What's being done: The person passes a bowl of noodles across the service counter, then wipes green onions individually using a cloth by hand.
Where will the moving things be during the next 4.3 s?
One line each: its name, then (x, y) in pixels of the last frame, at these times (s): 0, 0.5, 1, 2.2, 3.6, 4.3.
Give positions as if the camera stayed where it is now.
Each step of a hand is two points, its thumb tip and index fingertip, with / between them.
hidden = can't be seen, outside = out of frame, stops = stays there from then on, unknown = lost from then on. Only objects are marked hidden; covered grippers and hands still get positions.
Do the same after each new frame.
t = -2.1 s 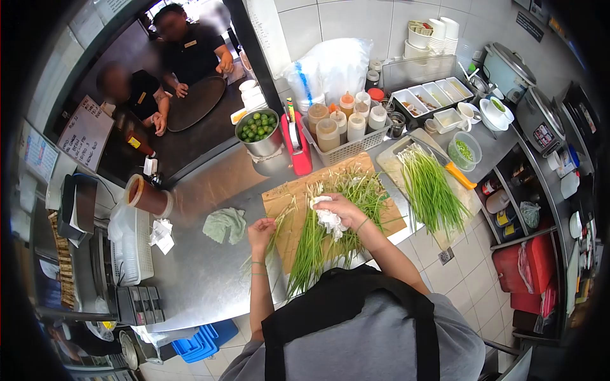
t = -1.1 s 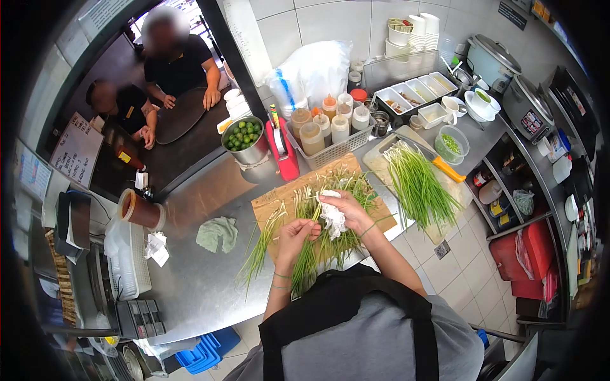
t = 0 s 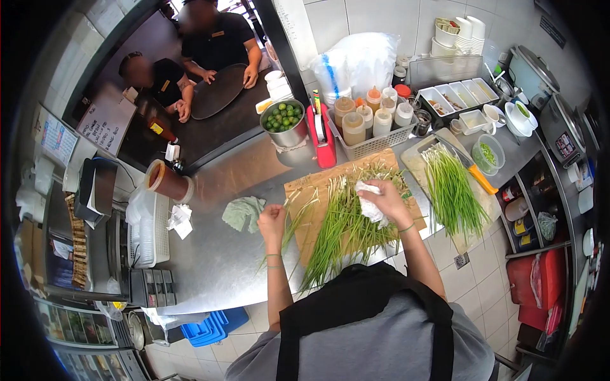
white wiping cloth: (371, 204) (314, 219) (328, 224) (381, 211) (370, 217) (366, 225)
green onion stalks: hidden hidden hidden (345, 218) (353, 214) (359, 203)
left hand: (281, 209)/(280, 208) (297, 207)/(292, 206) (294, 212)/(295, 212) (347, 207)/(349, 207) (356, 200)/(354, 199) (359, 187)/(355, 185)
right hand: (361, 193)/(363, 188) (306, 205)/(301, 203) (319, 209)/(313, 210) (375, 203)/(374, 195) (368, 198)/(362, 195) (358, 205)/(355, 204)

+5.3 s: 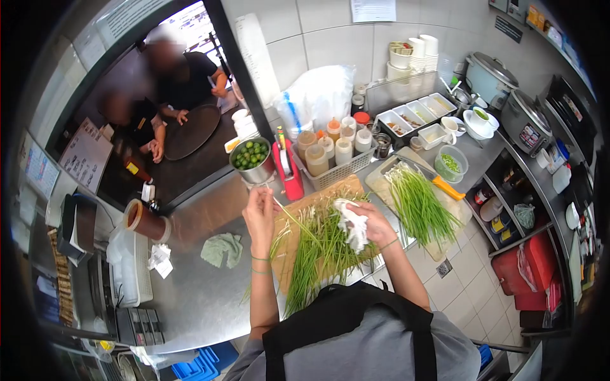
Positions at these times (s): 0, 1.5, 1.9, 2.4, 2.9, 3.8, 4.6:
white wiping cloth: (354, 226) (338, 227) (340, 239) (357, 233) (355, 234) (351, 235) (346, 239)
green onion stalks: (305, 230) (321, 229) (319, 224) (251, 255) (262, 259) (265, 253) (275, 240)
left hand: (270, 191)/(271, 193) (295, 200)/(294, 200) (277, 201)/(279, 202) (246, 235)/(246, 233) (268, 246)/(264, 243) (260, 232)/(258, 230) (279, 230)/(280, 228)
right hand: (349, 207)/(342, 206) (329, 214)/(325, 214) (327, 230)/(330, 232) (353, 217)/(350, 219) (350, 220)/(346, 220) (347, 220)/(344, 221) (346, 220)/(338, 217)

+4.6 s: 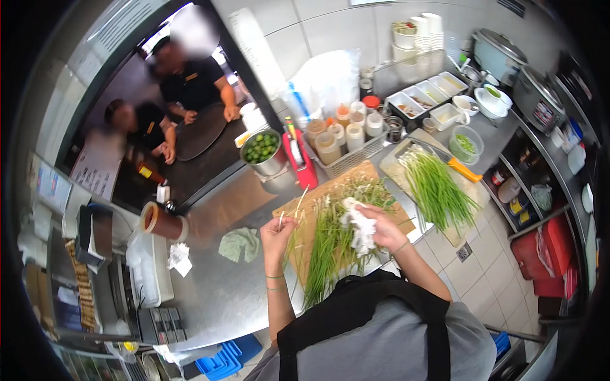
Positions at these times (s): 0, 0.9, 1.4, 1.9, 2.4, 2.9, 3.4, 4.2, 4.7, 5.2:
white wiping cloth: (360, 228) (351, 224) (360, 212) (364, 210) (369, 214) (367, 203) (366, 200) (368, 208) (369, 198) (360, 206)
green onion stalks: (289, 232) (320, 230) (325, 230) (328, 233) (322, 224) (316, 217) (339, 216) (338, 218) (352, 207) (350, 202)
left hand: (292, 222)/(293, 221) (339, 216)/(338, 215) (341, 214)/(343, 213) (346, 220)/(346, 221) (328, 208)/(333, 202) (314, 193)/(322, 183) (336, 194)/(337, 181) (329, 189)/(330, 183) (345, 184)/(350, 182) (340, 187)/(345, 185)
right hand: (359, 208)/(352, 206) (347, 207)/(344, 205) (359, 194)/(355, 194) (364, 190)/(362, 190) (366, 200)/(361, 192) (374, 197)/(370, 191) (371, 203)/(363, 200) (375, 197)/(373, 185) (370, 189)/(368, 182) (353, 204)/(359, 187)

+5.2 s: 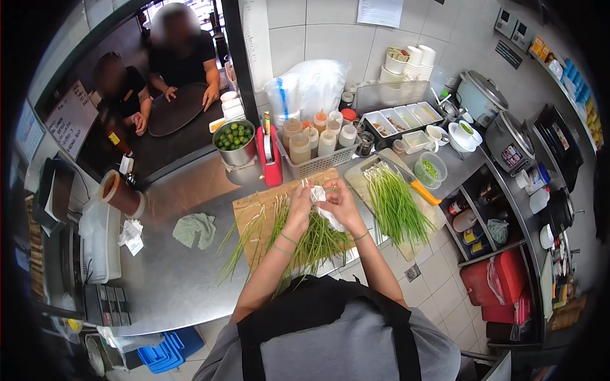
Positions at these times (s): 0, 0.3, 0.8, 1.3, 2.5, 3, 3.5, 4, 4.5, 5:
white wiping cloth: (325, 207) (325, 217) (333, 214) (343, 203) (348, 201) (350, 208) (351, 211) (327, 212) (335, 204) (331, 206)
green onion stalks: (315, 202) (311, 202) (295, 192) (352, 187) hidden hidden hidden hidden hidden hidden
green onion stalk: hidden hidden hidden hidden hidden hidden (232, 246) (294, 209) (294, 220) (298, 212)
left hand: (307, 186)/(313, 185) (283, 172)/(288, 171) (255, 164)/(258, 164) (326, 148)/(330, 148) (350, 197)/(344, 180) (283, 218)/(282, 219) (237, 225)/(235, 224) (301, 208)/(301, 205) (294, 221)/(295, 217) (297, 203)/(301, 200)
right hand: (318, 204)/(327, 188) (322, 216)/(327, 199) (333, 211)/(339, 199) (340, 219)/(334, 208) (351, 207)/(350, 199) (360, 196)/(359, 193) (358, 200)/(359, 197) (326, 205)/(331, 196) (335, 195)/(342, 187) (331, 196)/(328, 187)

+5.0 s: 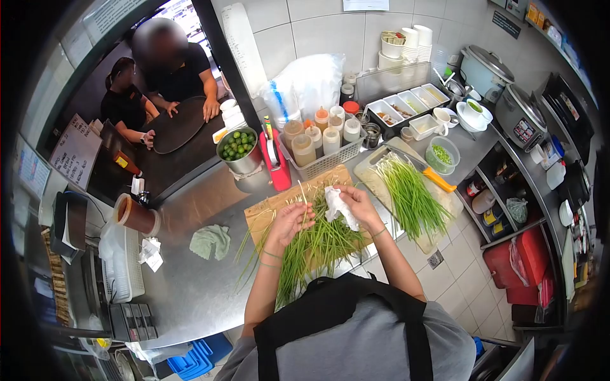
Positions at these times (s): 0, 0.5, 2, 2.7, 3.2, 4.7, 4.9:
white wiping cloth: (339, 207) (333, 213) (346, 206) (361, 209) (353, 214) (346, 217) (347, 231)
green onion stalk: (306, 217) (324, 190) (408, 189) hidden hidden hidden hidden
green onion stalk: hidden hidden hidden (254, 252) (257, 242) (339, 187) (375, 172)
left hand: (305, 208)/(309, 204) (316, 186)/(319, 183) (415, 194)/(410, 171) (281, 228)/(278, 227) (271, 223)/(272, 221) (330, 175)/(326, 162) (382, 165)/(379, 155)
right hand: (339, 197)/(335, 187) (329, 206)/(335, 190) (348, 220)/(344, 203) (365, 203)/(362, 187) (360, 207)/(357, 191) (350, 211)/(350, 202) (343, 219)/(341, 211)

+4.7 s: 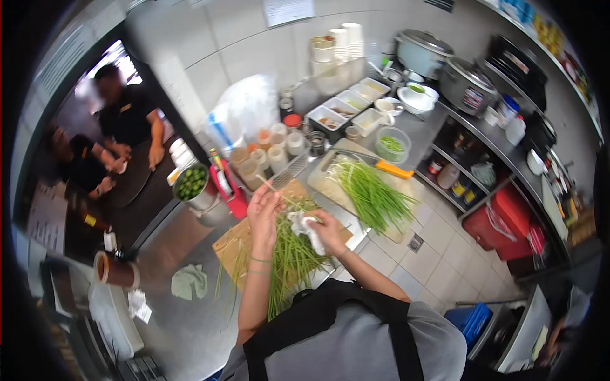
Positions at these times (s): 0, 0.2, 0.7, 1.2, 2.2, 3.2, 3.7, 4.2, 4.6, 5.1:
white wiping cloth: (306, 230) (311, 243) (300, 220) (307, 220) (308, 222) (309, 222) (313, 223) (318, 225) stops
green onion stalk: (291, 204) (323, 180) (364, 189) hidden hidden hidden hidden hidden hidden hidden
left hand: (277, 195)/(272, 183) (329, 172)/(324, 163) (369, 184)/(358, 180) (258, 243)/(251, 245) (251, 254)/(249, 251) (241, 257)/(240, 253) (253, 257)/(254, 251) (228, 246)/(229, 245) (229, 245)/(230, 244) (244, 257)/(242, 255)
right hand: (308, 223)/(306, 215) (305, 233)/(300, 225) (304, 240)/(301, 227) (312, 213)/(305, 202) (313, 216)/(306, 202) (314, 215)/(308, 204) stops

